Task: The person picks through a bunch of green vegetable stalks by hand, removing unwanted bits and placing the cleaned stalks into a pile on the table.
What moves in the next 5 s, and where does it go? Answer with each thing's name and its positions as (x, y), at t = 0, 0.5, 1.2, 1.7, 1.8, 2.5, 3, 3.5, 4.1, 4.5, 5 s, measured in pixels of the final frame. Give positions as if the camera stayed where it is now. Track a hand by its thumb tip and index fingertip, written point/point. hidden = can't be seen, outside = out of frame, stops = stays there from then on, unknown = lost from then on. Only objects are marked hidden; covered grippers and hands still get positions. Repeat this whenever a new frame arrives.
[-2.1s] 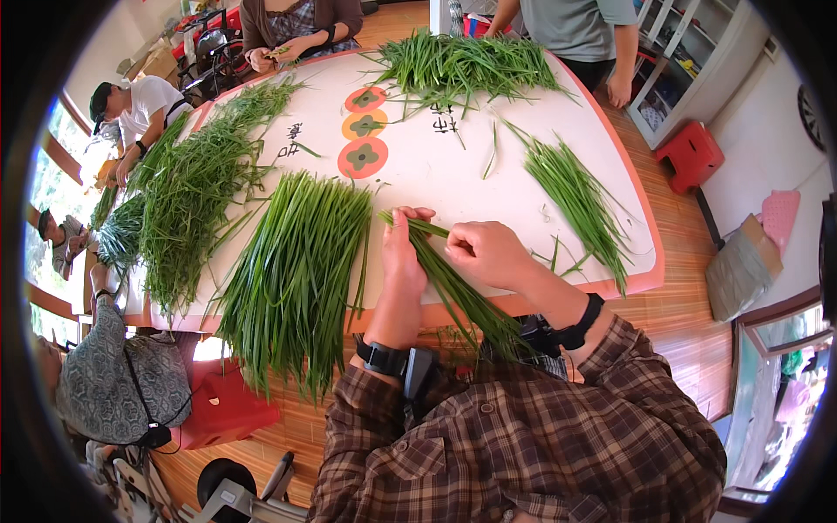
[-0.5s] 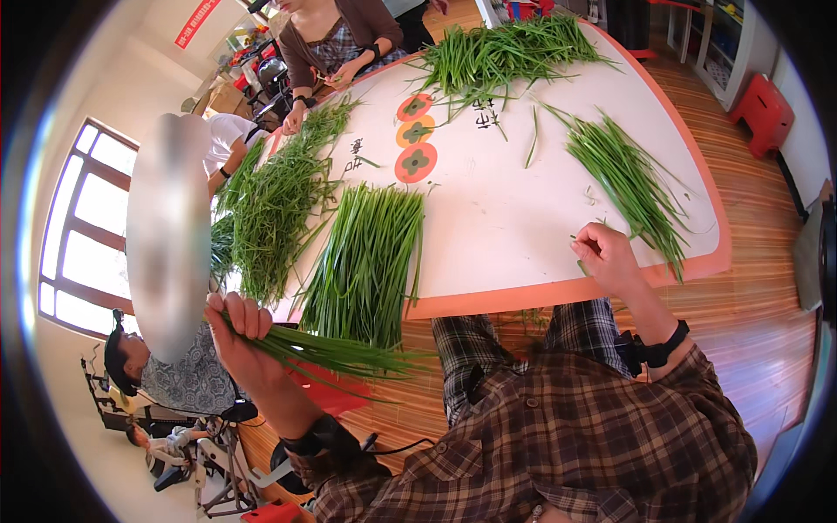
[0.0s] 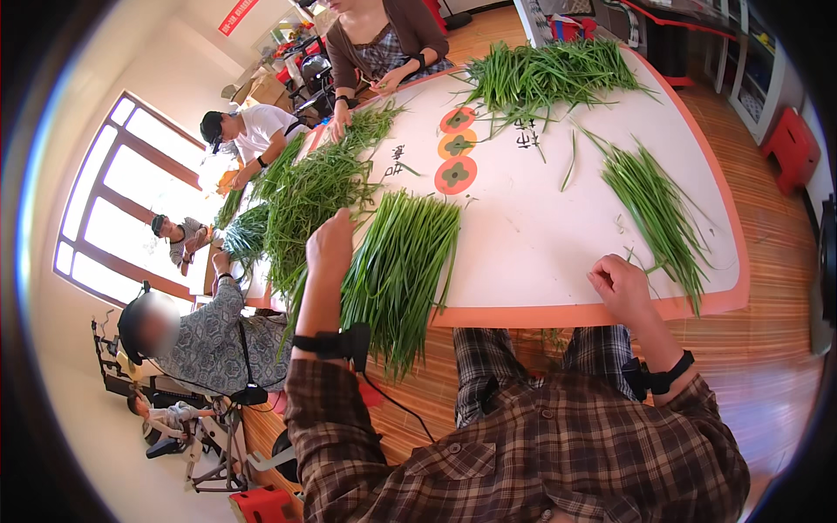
loose bunch of green chive stalks: (653, 211) (653, 211) (653, 211) (636, 207) (615, 211) (555, 241) stops
small bundle of green chive stalks: hidden hidden hidden hidden hidden hidden hidden (538, 262) (531, 243) (532, 261) (516, 266)
left hand: (352, 223)/(345, 225) (400, 198)/(389, 190) (531, 235)/(528, 212) (557, 267)/(561, 250) (555, 267)/(560, 250) (544, 260)/(550, 256) (536, 256)/(542, 253) (513, 246)/(526, 241) (490, 242)/(501, 242) (502, 248)/(513, 246) (493, 244)/(504, 246)
right hand: (594, 276)/(601, 276) (594, 276)/(600, 277) (624, 262)/(627, 254) (642, 247)/(648, 216) (622, 250)/(624, 220) (647, 220)/(652, 214) (623, 224)/(622, 225) (560, 273)/(563, 264) (618, 221)/(615, 215) (540, 270)/(539, 251) (625, 225)/(623, 233)

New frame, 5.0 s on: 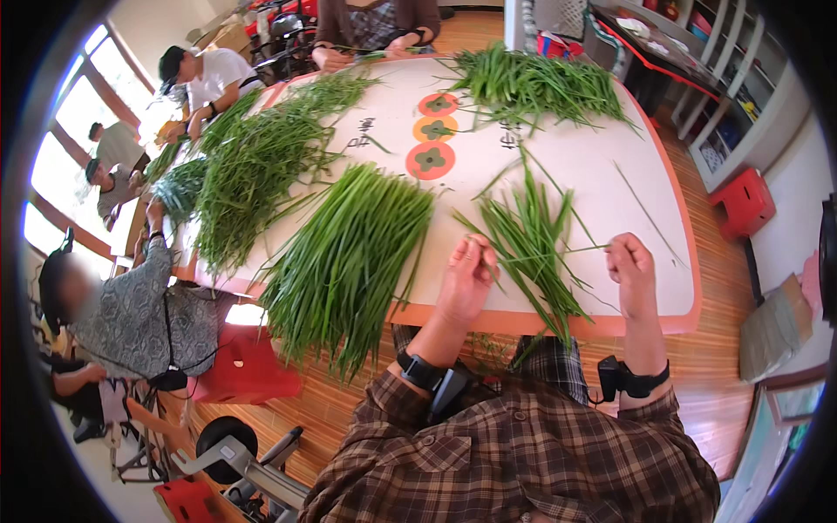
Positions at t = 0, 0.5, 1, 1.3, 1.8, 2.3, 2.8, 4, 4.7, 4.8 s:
small bundle of green chive stalks: (494, 268) hidden hidden hidden hidden (514, 271) (511, 270) (512, 264) hidden hidden
left hand: (473, 241)/(485, 245) (520, 277)/(528, 295) (556, 295)/(554, 310) (522, 266)/(523, 281) (502, 238)/(511, 235) (488, 241)/(500, 250) (488, 244)/(499, 252) (475, 239)/(482, 237) (519, 259)/(524, 272) (554, 276)/(556, 288)
right hand: (613, 247)/(608, 254) (581, 248)/(567, 240) (569, 265)/(570, 272) (608, 243)/(613, 258) (569, 279)/(578, 275) (593, 259)/(596, 252) (572, 246)/(575, 241) (523, 261)/(521, 237) (606, 263)/(598, 256) (580, 286)/(574, 273)

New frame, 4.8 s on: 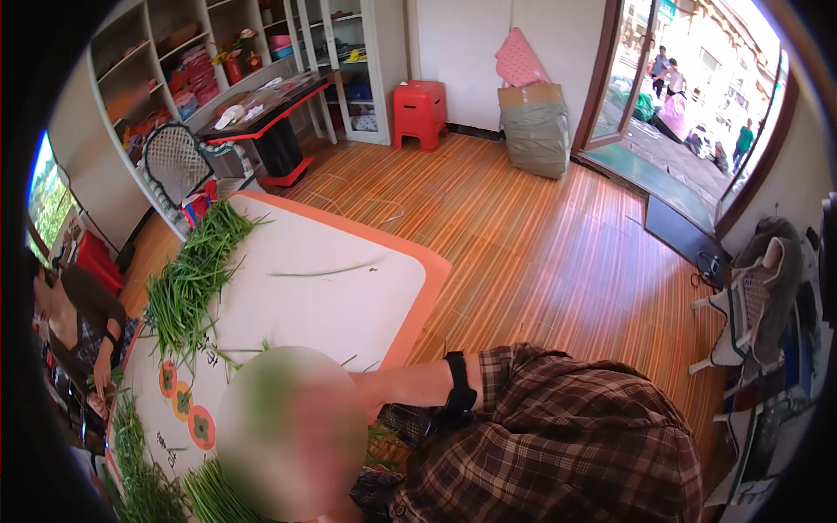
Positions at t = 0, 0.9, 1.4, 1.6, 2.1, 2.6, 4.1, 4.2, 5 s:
left hand: (300, 430)/(312, 432) (304, 411)/(314, 413) (257, 407)/(265, 407) (255, 384)/(267, 388) (253, 388)/(266, 401) (251, 387)/(265, 399) (284, 380)/(291, 378) (284, 380)/(291, 379) (290, 379)/(283, 371)
right hand: (308, 425)/(303, 415) (329, 344)/(332, 346) (300, 379)/(293, 369) (312, 379)/(306, 369) (296, 382)/(300, 367) (281, 361)/(284, 361) (268, 361)/(272, 361) (270, 364)/(274, 364) (293, 374)/(296, 373)

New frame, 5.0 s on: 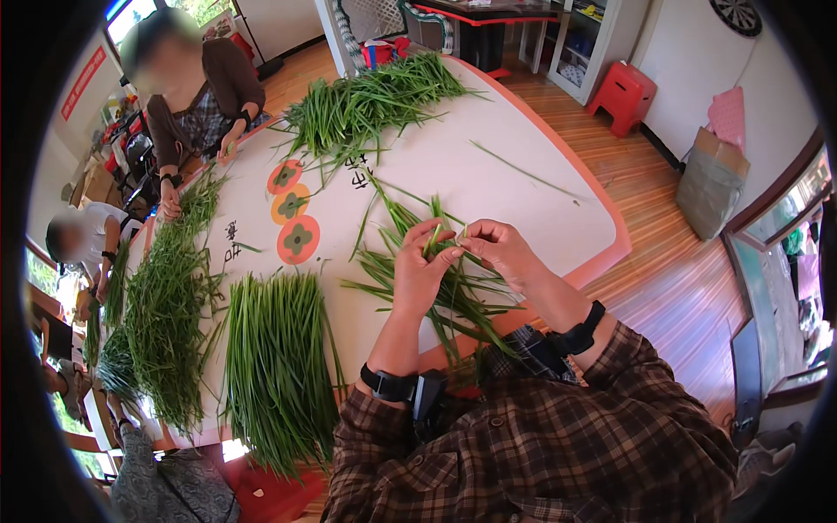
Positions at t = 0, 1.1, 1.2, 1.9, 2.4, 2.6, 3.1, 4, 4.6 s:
small bundle of green chive stalks: (455, 278) (423, 280) (422, 280) (413, 276) (423, 272) (421, 275) (418, 279) (431, 288) (432, 283)
left hand: (456, 245)/(449, 233) (381, 229)/(394, 238) (367, 229)/(381, 235) (367, 223)/(378, 236) (404, 222)/(409, 222) (397, 223)/(397, 224) (391, 223)/(390, 225) (438, 242)/(444, 252) (411, 223)/(426, 233)
right hand: (465, 243)/(465, 244) (468, 207)/(469, 215) (459, 210)/(461, 218) (429, 218)/(428, 222) (432, 237)/(431, 244) (436, 234)/(435, 241) (469, 204)/(460, 204) (472, 189)/(465, 198) (456, 212)/(432, 220)

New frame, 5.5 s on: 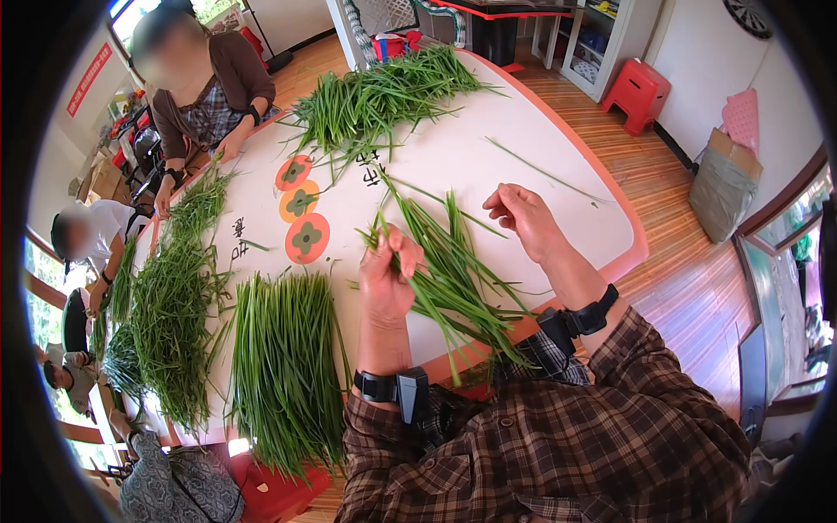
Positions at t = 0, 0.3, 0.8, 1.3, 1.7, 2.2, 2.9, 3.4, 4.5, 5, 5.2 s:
small bundle of green chive stalks: (430, 289) (421, 287) (424, 291) (434, 287) (443, 294) (435, 287) (425, 284) (414, 289) (419, 289) (410, 311) hidden
left hand: (388, 234)/(400, 247) (361, 232)/(376, 246) (386, 222)/(401, 216) (417, 229)/(425, 228) (456, 252)/(460, 252) (409, 228)/(418, 233) (371, 222)/(386, 225) (313, 233)/(332, 238) (387, 260)/(388, 274) (371, 265)/(383, 273) (401, 257)/(414, 264)
right hand: (501, 189)/(492, 204) (468, 246)/(471, 244) (470, 237)/(468, 243) (466, 246)/(462, 246) (460, 232)/(458, 236) (513, 199)/(507, 211) (509, 232)/(509, 248) (513, 231)/(505, 242) (432, 256)/(442, 235) (444, 232)/(444, 207) (473, 222)/(468, 211)

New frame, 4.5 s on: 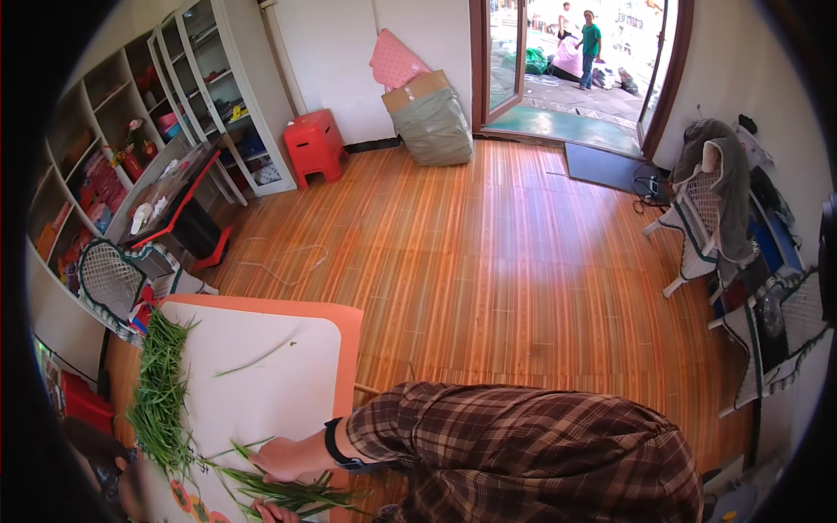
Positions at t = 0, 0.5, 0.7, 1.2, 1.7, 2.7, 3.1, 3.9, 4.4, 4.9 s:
small bundle of green chive stalks: (290, 503) (302, 518) hidden hidden hidden (306, 517) outside outside outside outside
left hand: (257, 508)/(268, 515) (256, 519)/(264, 517) (256, 503)/(266, 499) (264, 517)/(266, 510) (269, 509)/(270, 501) (248, 504)/(248, 495) (254, 499)/(265, 496) (280, 506)/(289, 501) (284, 498)/(292, 495) outside
right hand: (272, 480)/(262, 462) (256, 465)/(239, 452) (257, 445)/(251, 437) (270, 452)/(258, 447) (269, 438)/(259, 438) (303, 504)/(300, 507) (251, 472)/(250, 475) (243, 466)/(251, 469) (273, 496)/(278, 493) (278, 484)/(280, 469)

